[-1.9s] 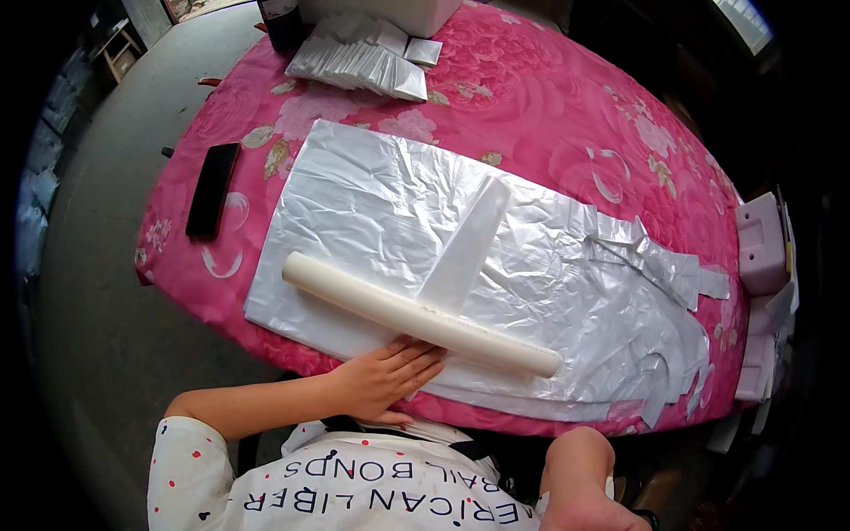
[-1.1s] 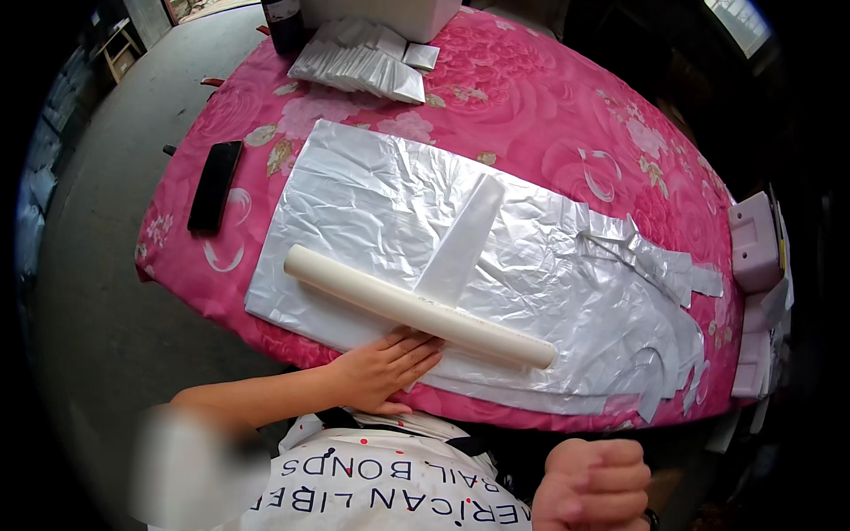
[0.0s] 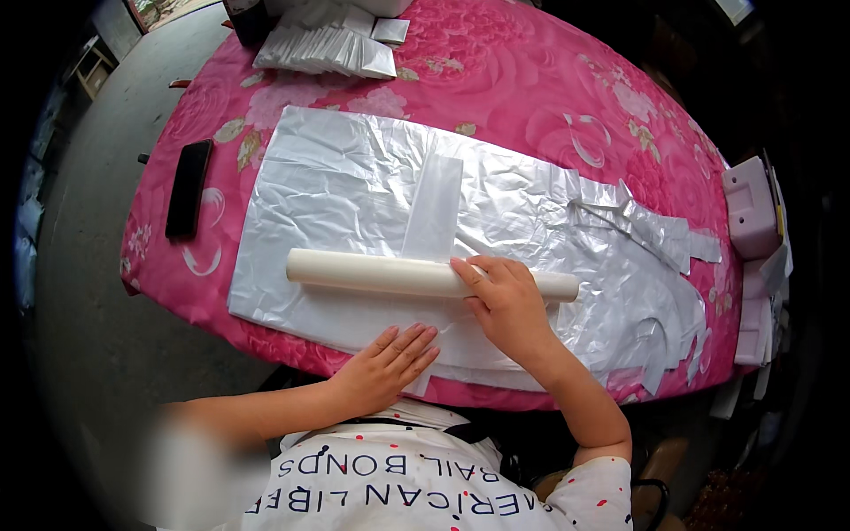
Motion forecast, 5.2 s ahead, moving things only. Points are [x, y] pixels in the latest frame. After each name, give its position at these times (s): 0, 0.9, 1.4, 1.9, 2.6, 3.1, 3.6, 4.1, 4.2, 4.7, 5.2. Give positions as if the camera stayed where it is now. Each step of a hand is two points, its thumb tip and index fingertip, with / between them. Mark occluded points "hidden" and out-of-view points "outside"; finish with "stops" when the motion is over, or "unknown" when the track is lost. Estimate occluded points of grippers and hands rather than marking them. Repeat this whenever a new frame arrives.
white plastic pipe: [433, 279] [453, 167] stops
translucent white plastic bag: [428, 247] [421, 284] [431, 239] [434, 236] [431, 261] [426, 245] [444, 245] [431, 241] [425, 242] [296, 344] [369, 80]
left hand: [404, 383]/[431, 348] [384, 365]/[416, 339] [401, 277]/[397, 237] [430, 320]/[426, 257] [406, 311]/[428, 286] [409, 271]/[399, 226] [441, 271]/[434, 210] [446, 295]/[414, 212] [418, 309]/[390, 238] [317, 367]/[325, 363] [287, 324]/[266, 285]
right hand: [474, 298]/[457, 259] [443, 334]/[421, 308] [444, 269]/[446, 283] [444, 281]/[454, 268] [454, 289]/[434, 275] [448, 255]/[450, 262] [445, 243]/[454, 262] [460, 263]/[471, 249] [435, 247]/[444, 219] [297, 373]/[281, 334] [390, 77]/[391, 81]

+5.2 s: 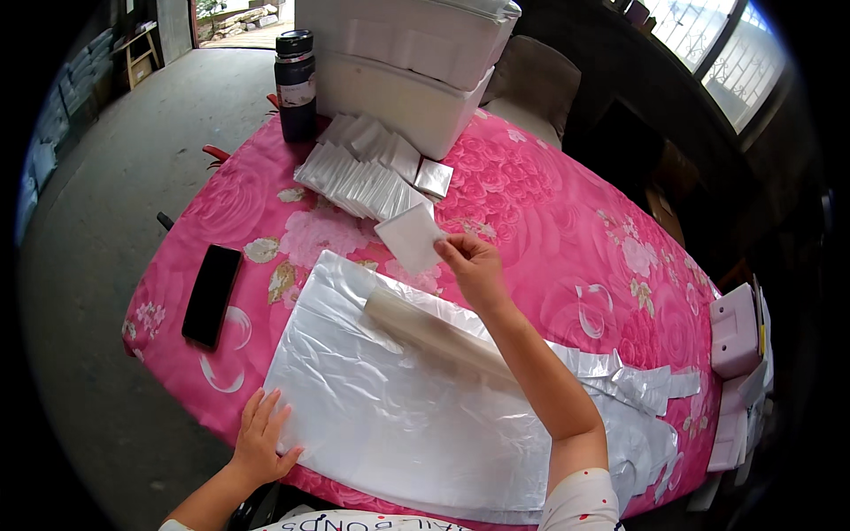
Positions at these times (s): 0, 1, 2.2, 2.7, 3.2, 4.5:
white plastic pipe: [458, 346] [455, 346] [510, 452] [521, 455] [505, 447] [521, 465]
translucent white plastic bag: [412, 239] [424, 219] stops
translucent white plastic bag: [465, 405] [465, 405] [513, 414] [530, 446] [406, 383] [445, 391]
left hand: [301, 450]/[285, 412] [305, 453]/[290, 417] [499, 508]/[526, 464] [504, 486]/[507, 469] [295, 348]/[309, 332] [492, 473]/[511, 432]
right hand: [434, 247]/[433, 249] [502, 376]/[507, 343] [633, 452]/[638, 448] outside/[501, 516] outside/[479, 528] [494, 358]/[514, 320]

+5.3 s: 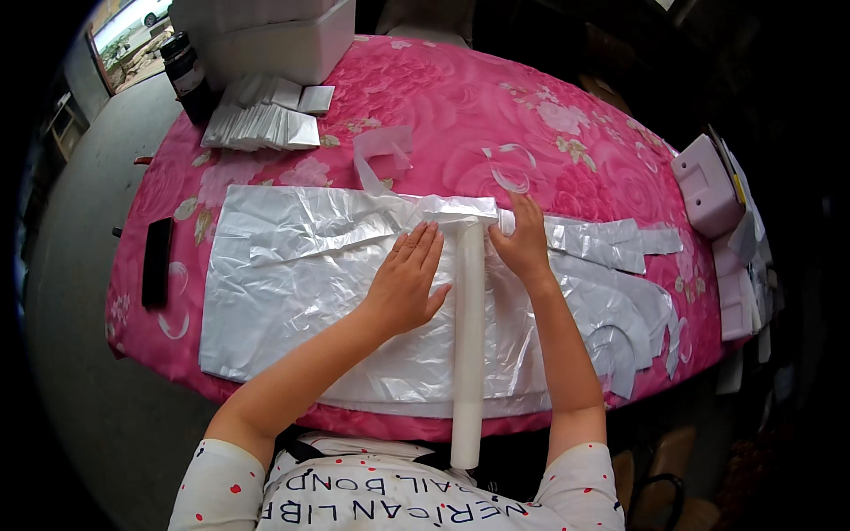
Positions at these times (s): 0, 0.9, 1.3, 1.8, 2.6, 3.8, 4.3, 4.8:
white plastic pipe: [469, 342] [469, 342] [447, 346] [290, 325] [228, 297] [323, 291] [308, 361] [309, 383]
translucent white plastic bag: [361, 284] [348, 286] [356, 298] [292, 305] [231, 267] [335, 258] [322, 334] [324, 348]
left hand: [443, 287]/[437, 236] [440, 291]/[436, 241] [357, 278]/[351, 230] [184, 378]/[187, 345] [237, 454]/[272, 416] [263, 396]/[333, 424] [284, 416]/[296, 428] [290, 436]/[298, 437]
right hand: [500, 225]/[512, 190] [550, 279]/[580, 242] [434, 396]/[422, 343] [322, 355]/[301, 320] [209, 294]/[214, 274] [302, 394]/[292, 359] [358, 311]/[365, 292] [362, 273]/[366, 277]

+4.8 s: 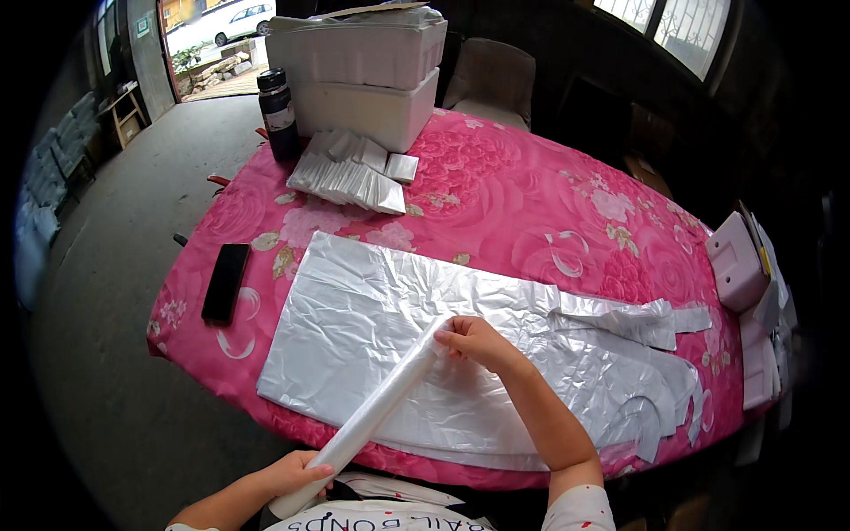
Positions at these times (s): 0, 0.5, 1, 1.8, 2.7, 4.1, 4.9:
white plastic pipe: [361, 425] [351, 447] [422, 437] [412, 378] [421, 338] [428, 288] [428, 288]
translucent white plastic bag: [386, 394] [425, 381] [440, 359] [423, 353] [417, 376] [421, 352] [419, 383]
left hand: [332, 469]/[336, 472] [312, 486]/[318, 485] [339, 456]/[344, 426] [408, 480]/[424, 435] [400, 470]/[425, 455] [416, 415]/[417, 367] [398, 420]/[421, 397]
right hand: [436, 333]/[436, 337] [496, 308]/[497, 313] [496, 295]/[496, 299] [440, 402]/[432, 372] [460, 349]/[444, 325] [426, 388]/[436, 369] [444, 405]/[425, 395]

